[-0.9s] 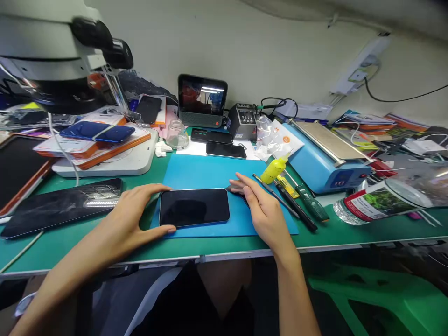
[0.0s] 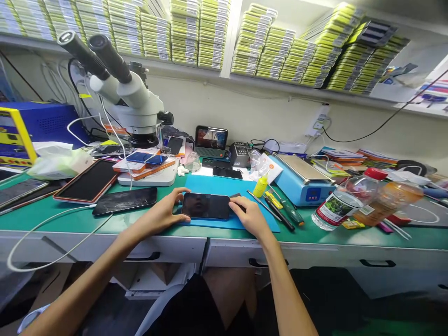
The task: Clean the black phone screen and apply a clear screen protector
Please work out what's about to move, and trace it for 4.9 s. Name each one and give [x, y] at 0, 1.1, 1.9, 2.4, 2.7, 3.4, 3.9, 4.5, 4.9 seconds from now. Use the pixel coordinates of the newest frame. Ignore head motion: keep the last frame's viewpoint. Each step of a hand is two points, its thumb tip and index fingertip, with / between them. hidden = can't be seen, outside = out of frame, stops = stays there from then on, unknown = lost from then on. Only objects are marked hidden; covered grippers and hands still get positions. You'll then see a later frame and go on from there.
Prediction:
left hand: [191, 216]/[189, 192] [190, 201]/[189, 199] [192, 201]/[189, 200] [198, 202]/[189, 199] [205, 203]/[190, 197] [220, 204]/[210, 192] [223, 200]/[214, 196] [195, 204]/[193, 196] [193, 206]/[192, 197]

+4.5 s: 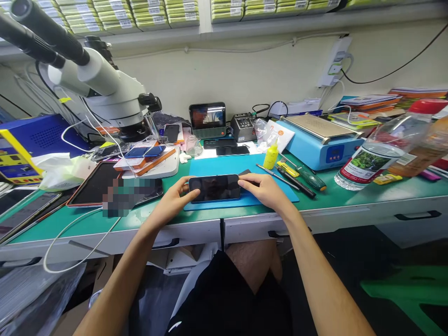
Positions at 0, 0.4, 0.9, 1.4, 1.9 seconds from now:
right hand: [239, 181]/[233, 183] [237, 180]/[234, 183] [231, 188]/[234, 188] [234, 186]/[236, 189] [236, 181]/[238, 188]

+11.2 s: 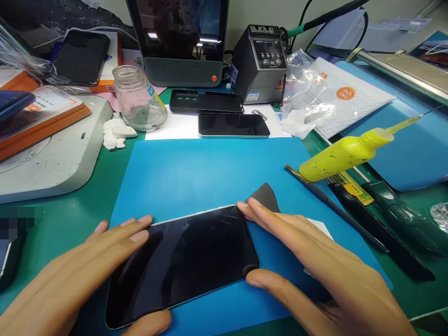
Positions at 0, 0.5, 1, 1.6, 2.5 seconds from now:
black smartphone: [185, 263] [194, 255] [188, 252] [179, 262] [183, 265]
right hand: [255, 260]/[248, 205] [256, 261]/[250, 204] [255, 261]/[249, 202] [254, 266]/[244, 212] [250, 270]/[243, 208]

